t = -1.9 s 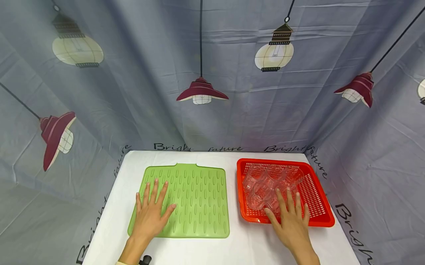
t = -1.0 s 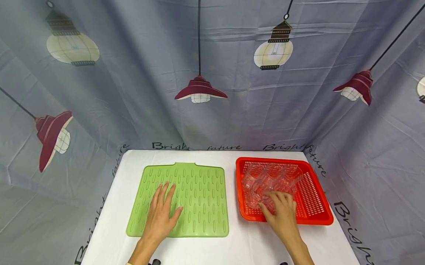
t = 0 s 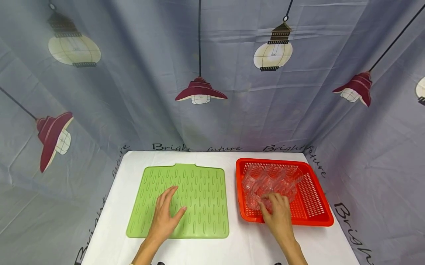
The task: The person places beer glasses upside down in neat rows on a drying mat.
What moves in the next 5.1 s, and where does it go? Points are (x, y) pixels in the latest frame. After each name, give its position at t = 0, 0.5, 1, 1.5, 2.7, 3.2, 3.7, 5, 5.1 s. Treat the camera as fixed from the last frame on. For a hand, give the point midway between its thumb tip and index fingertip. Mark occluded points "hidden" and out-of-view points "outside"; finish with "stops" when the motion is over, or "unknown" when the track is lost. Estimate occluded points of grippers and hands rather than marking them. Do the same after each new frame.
clear glass beer mug: (258, 194) (258, 194) (258, 194) (258, 191) (240, 192) (227, 195) (219, 198) stops
left hand: (187, 197) (189, 198) (190, 199) (194, 200) (206, 201) (214, 203) (218, 206) (215, 205) (214, 206)
right hand: (266, 202) (266, 201) (266, 201) (269, 198) (249, 199) (238, 202) (231, 206) (238, 203) (239, 203)

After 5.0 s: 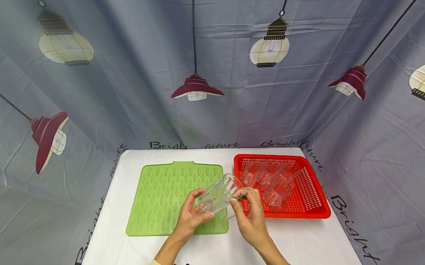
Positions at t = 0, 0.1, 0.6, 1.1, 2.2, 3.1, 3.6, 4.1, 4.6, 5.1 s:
clear glass beer mug: (218, 194) (218, 194) (216, 192) (213, 189) (212, 188) (205, 187) (191, 184) (174, 176) (165, 173) (158, 170)
left hand: (214, 202) (213, 202) (208, 198) (203, 193) (200, 191) (194, 189) (184, 183) (170, 175) (163, 170) (159, 166)
right hand: (237, 199) (238, 198) (240, 197) (240, 195) (237, 198) (239, 197) (244, 198) (252, 201) (259, 200) (261, 199)

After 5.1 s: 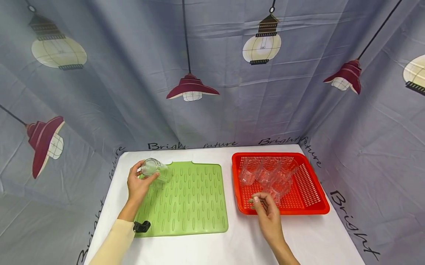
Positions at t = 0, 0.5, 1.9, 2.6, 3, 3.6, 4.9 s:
left hand: (157, 167) (156, 166) (160, 161) (158, 161) (158, 164) (158, 170) (169, 183)
right hand: (259, 197) (261, 197) (261, 197) (262, 197) (263, 198) (264, 196) (280, 189)

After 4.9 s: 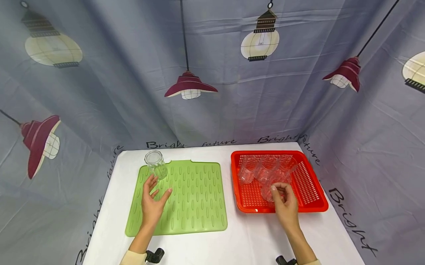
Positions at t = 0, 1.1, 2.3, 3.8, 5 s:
clear glass beer mug: (276, 186) (276, 186) (277, 188) (277, 186) (257, 181)
left hand: (167, 182) (173, 190) (178, 190) stops
right hand: (279, 187) (288, 182) (287, 182) (290, 180) (273, 174)

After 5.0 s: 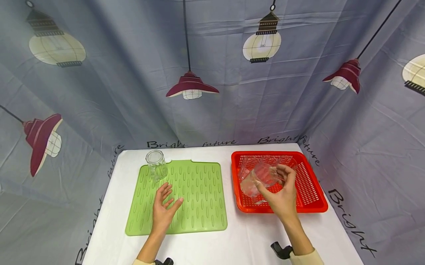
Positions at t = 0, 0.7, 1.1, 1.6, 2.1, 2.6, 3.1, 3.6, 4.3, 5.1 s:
clear glass beer mug: (258, 180) (241, 184) (232, 187) (223, 188) (218, 189) (215, 191) (215, 191) (214, 190) (212, 188) (190, 178)
left hand: (181, 190) (194, 191) (201, 193) (205, 195) (208, 195) (213, 198) (213, 199) (210, 199) (200, 192) (182, 179)
right hand: (273, 175) (255, 178) (244, 180) (236, 180) (231, 181) (230, 182) (233, 181) (240, 180) (239, 184) (252, 184)

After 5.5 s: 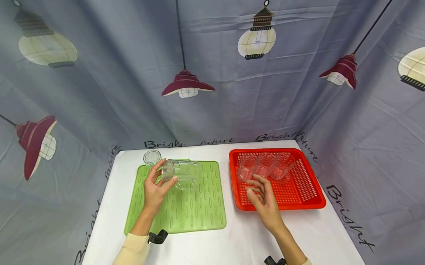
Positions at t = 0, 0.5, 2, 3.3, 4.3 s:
clear glass beer mug: (180, 172) (181, 169) (180, 165) stops
left hand: (176, 170) (180, 163) (186, 159) (184, 161) (177, 177)
right hand: (256, 184) (259, 185) (263, 187) (263, 186) (268, 177)

